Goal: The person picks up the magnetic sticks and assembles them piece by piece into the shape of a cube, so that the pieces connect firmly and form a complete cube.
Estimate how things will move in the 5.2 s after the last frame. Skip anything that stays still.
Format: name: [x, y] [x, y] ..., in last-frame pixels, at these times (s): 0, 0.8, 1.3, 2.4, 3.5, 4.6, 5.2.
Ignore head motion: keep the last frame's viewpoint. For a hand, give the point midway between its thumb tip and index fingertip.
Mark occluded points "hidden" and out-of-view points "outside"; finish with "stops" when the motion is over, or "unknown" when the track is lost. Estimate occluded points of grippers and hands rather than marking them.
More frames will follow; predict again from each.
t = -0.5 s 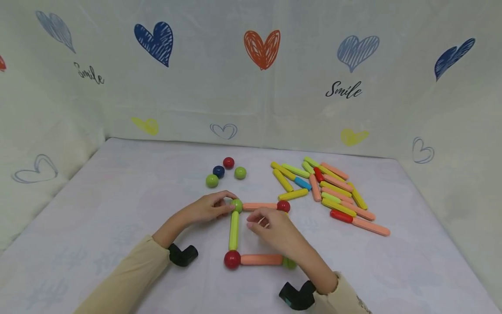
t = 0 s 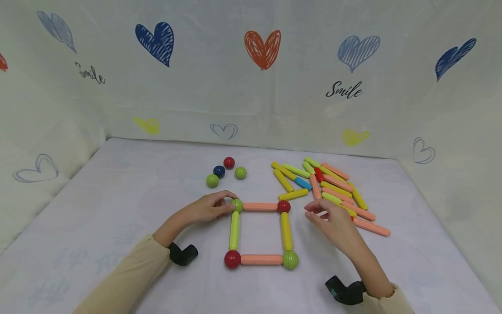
short red magnetic stick: [352, 220] [342, 217] [342, 221] [327, 210] [250, 215] stops
right hand: [305, 214] [346, 223] [345, 225] [328, 218] [248, 222] [258, 217] [339, 217]

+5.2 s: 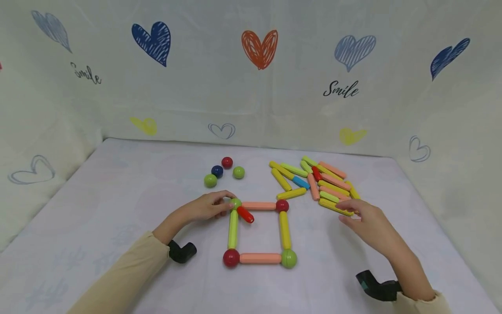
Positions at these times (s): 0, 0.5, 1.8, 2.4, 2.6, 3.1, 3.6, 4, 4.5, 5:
long pink magnetic stick: [368, 224] [366, 224] [351, 224] [293, 231] [276, 233] [263, 234] stops
right hand: [337, 215] [361, 227] [345, 226] [289, 234] [273, 238] [259, 237] stops

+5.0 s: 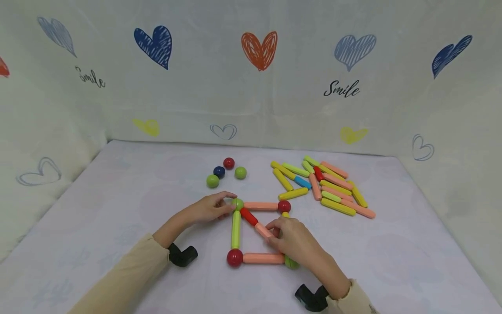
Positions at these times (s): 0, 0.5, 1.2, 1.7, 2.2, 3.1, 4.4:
long yellow magnetic stick: [293, 194] [293, 194] [292, 195] [292, 195] [295, 187] [247, 229] [240, 232]
left hand: [232, 206] [229, 233] [234, 263] [235, 263] [236, 260] [239, 250] [226, 229]
right hand: [264, 239] [268, 231] [295, 195] [293, 198] [296, 193] [243, 238] [235, 241]

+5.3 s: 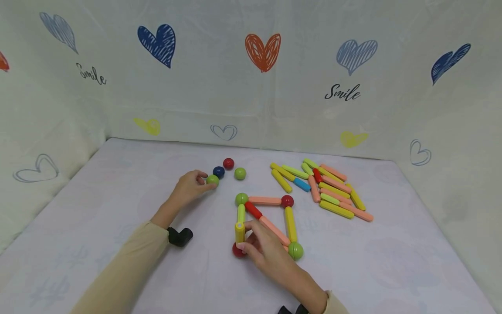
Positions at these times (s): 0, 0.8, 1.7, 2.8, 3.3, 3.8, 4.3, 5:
green magnetic ball: [213, 181] [214, 181] [234, 206] [240, 221] stops
long yellow magnetic stick: [337, 209] [337, 209] [337, 209] [337, 209] [337, 209] [335, 209] [336, 211] [311, 207]
left hand: [207, 182] [209, 183] [231, 210] [239, 224] stops
right hand: [235, 242] [235, 242] [235, 242] [249, 234] [320, 199] [343, 211] [341, 218] [316, 211]

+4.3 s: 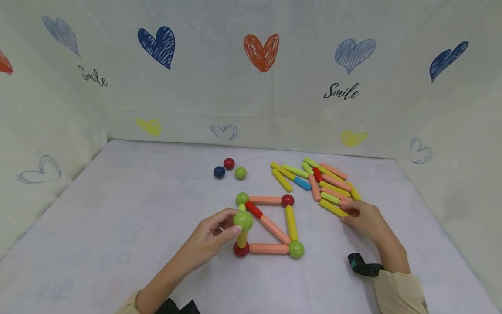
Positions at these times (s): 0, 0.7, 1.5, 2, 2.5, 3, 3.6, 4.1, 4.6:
long yellow magnetic stick: [335, 208] [308, 204] [275, 222] [278, 223] [277, 221] [278, 217] stops
left hand: [243, 224] [240, 223] [242, 224] [257, 222] stops
right hand: [342, 216] [315, 210] [282, 227] [283, 227] [289, 212] [271, 176] [231, 167] [229, 167] [231, 171]

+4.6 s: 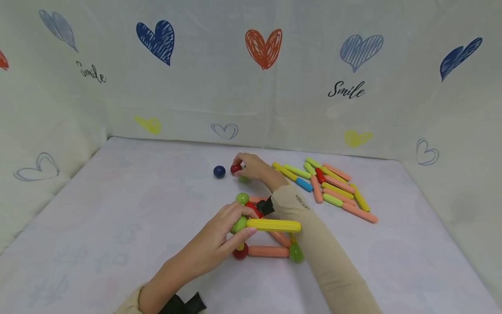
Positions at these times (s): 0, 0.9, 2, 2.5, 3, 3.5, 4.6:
red magnetic ball: [236, 169] [269, 166] [308, 227] stops
right hand: [231, 171] [266, 166] [310, 231] [325, 215] [353, 199] [348, 212] [354, 210]

